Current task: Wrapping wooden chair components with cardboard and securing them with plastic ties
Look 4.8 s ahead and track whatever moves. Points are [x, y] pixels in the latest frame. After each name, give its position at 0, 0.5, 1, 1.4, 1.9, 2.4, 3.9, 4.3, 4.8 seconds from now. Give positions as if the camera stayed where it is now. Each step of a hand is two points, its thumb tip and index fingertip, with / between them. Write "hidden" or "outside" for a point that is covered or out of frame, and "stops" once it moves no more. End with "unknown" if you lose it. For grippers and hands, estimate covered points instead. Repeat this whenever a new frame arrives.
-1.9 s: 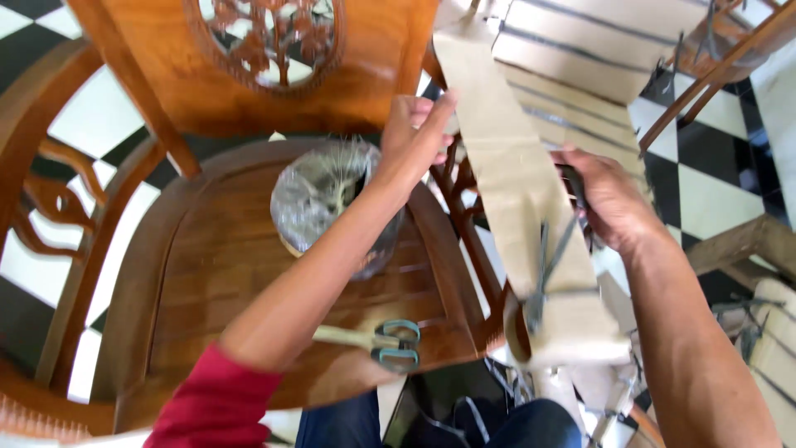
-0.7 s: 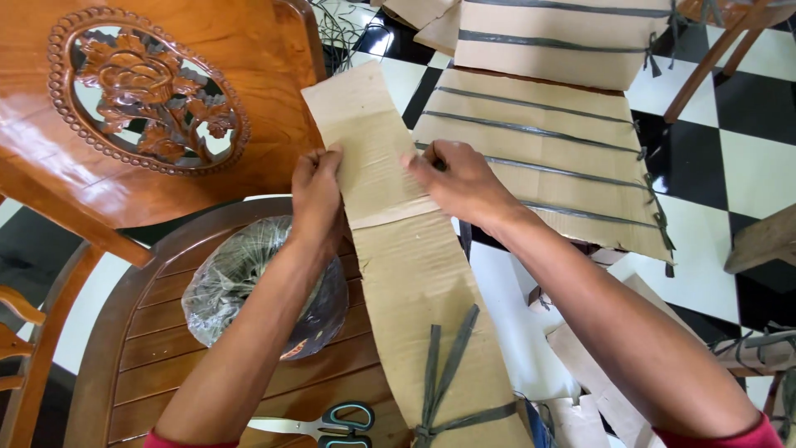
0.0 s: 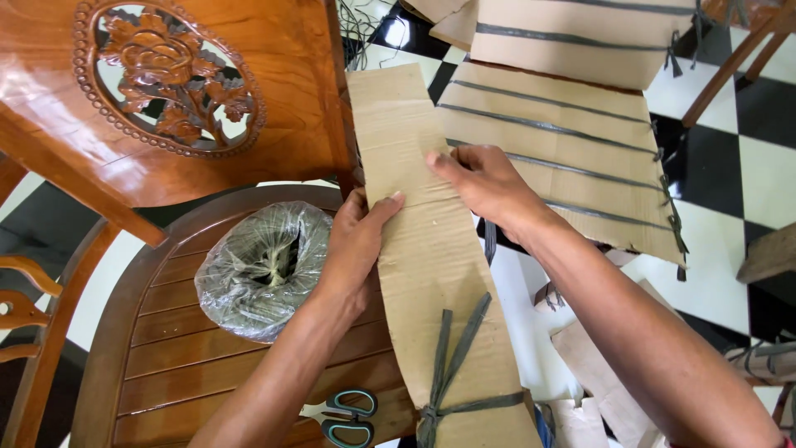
long corrugated cardboard strip: [435, 261] [440, 268] [446, 278] [449, 272] [449, 270] [443, 268] [411, 312] [380, 315] [347, 282]
left hand: [396, 198]/[389, 193] [386, 138]/[378, 144] [370, 125]/[375, 150] [375, 131]/[372, 146] [378, 123]/[352, 114] [399, 125]/[398, 112] [402, 137]/[396, 142] [387, 125]/[391, 133] [361, 125]/[358, 117]
right hand: [435, 160]/[443, 183] [437, 162]/[443, 185] [449, 153]/[446, 175] [448, 152]/[451, 178] [444, 154]/[443, 178] [441, 152]/[437, 177] [406, 261]/[467, 208] [410, 230]/[461, 192] [381, 152]/[411, 132]

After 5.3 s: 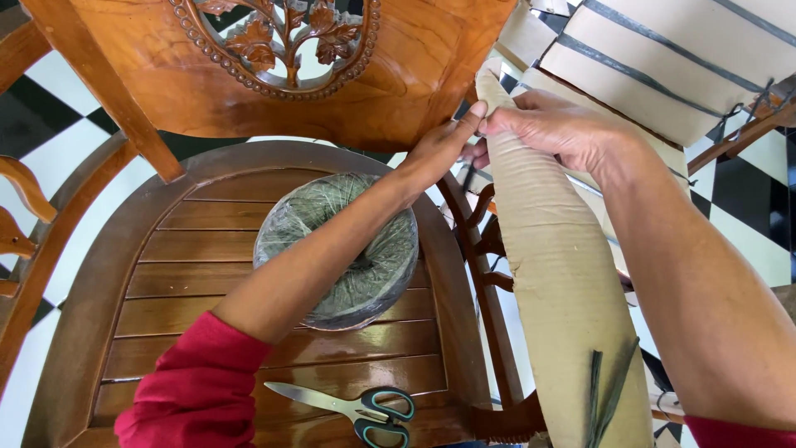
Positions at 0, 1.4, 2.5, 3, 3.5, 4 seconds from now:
long corrugated cardboard strip: [560, 274] [565, 273] outside stops
scissors with black and teal handles: [352, 409] [352, 409] [352, 409] [373, 367] [385, 345] [394, 374]
long dark gray plastic tie: [473, 168] [451, 103] outside [275, 354] [241, 324] [202, 330]
left hand: [479, 105]/[482, 143] [457, 110]/[457, 106] outside [260, 356]/[267, 340] [230, 329]/[229, 320] [181, 336]/[171, 328]
right hand: [478, 130]/[487, 130] [503, 77]/[505, 81] outside [407, 403]/[414, 376] [414, 378]/[422, 357] [408, 402]/[424, 389]

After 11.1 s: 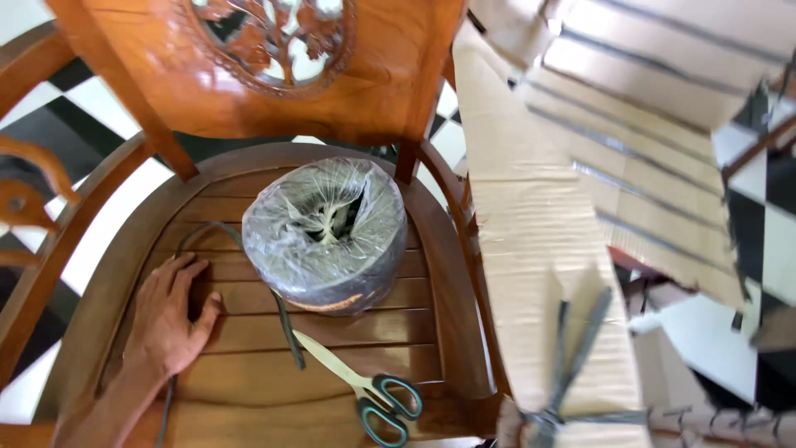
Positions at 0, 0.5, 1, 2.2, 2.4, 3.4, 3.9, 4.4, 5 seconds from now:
long corrugated cardboard strip: [541, 243] [541, 243] [541, 243] [515, 237] [518, 239] [537, 244] stops
short dark gray plastic tie: hidden hidden outside hidden hidden [462, 102] [481, 72] [492, 76] [487, 63]
left hand: [214, 298]/[200, 264] [206, 292]/[199, 267] [189, 278]/[189, 271] [480, 111]/[474, 124] [481, 106]/[476, 113] [466, 115]/[438, 113] [471, 105]/[467, 101] [480, 63]/[468, 70] [478, 69]/[464, 70]

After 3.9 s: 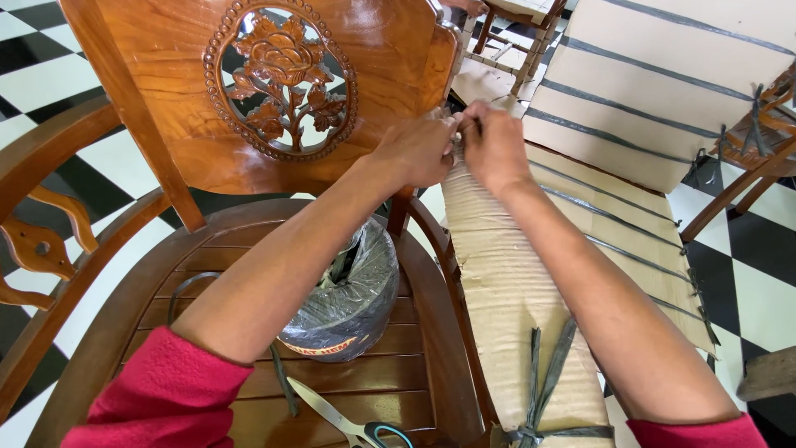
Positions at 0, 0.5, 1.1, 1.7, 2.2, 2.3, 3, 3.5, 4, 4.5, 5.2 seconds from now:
short dark gray plastic tie: [456, 131] [466, 135] [461, 124] [465, 130] [455, 133] [457, 136] [454, 136] [458, 145] [452, 145] [453, 147] [459, 140]
left hand: [449, 159]/[445, 155] [455, 124]/[445, 129] [453, 129]/[441, 129] [462, 112]/[459, 112] [450, 155]/[452, 135] [441, 160]/[451, 135] [441, 133]/[444, 137] [429, 157]/[428, 158] [431, 152]/[432, 162] [435, 153]/[432, 164] [455, 117]/[446, 124]
right hand: [460, 120]/[456, 128] [470, 136]/[456, 120] [461, 128]/[453, 133] [461, 151]/[446, 143] [452, 131]/[448, 136] [447, 141]/[447, 142] [473, 136]/[464, 134] [495, 150]/[495, 137] [470, 150]/[477, 154] [474, 140]/[472, 146] [462, 154]/[452, 138]

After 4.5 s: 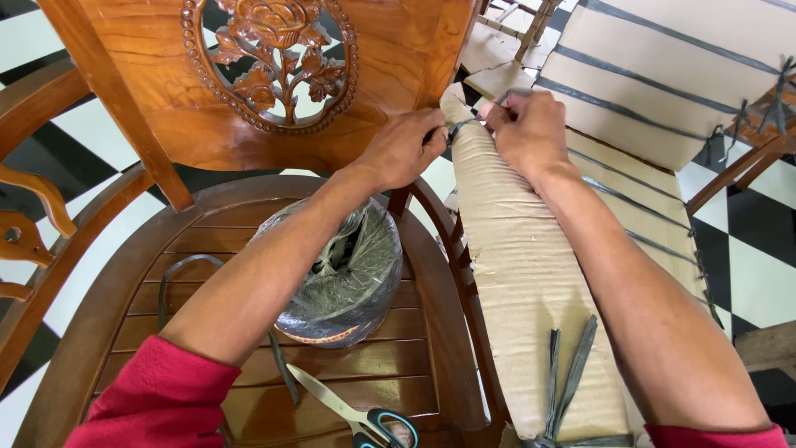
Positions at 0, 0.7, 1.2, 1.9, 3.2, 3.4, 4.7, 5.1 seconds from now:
thin dark plastic tie: hidden hidden hidden hidden hidden hidden [517, 396] [501, 383]
left hand: [445, 128]/[440, 140] [469, 88]/[458, 96] [459, 128]/[462, 128] [456, 119]/[465, 113] [235, 270]/[238, 266] [216, 291]/[216, 287] unknown
right hand: [486, 115]/[484, 122] [474, 130]/[464, 112] [472, 127]/[465, 121] [469, 111]/[486, 110] unknown

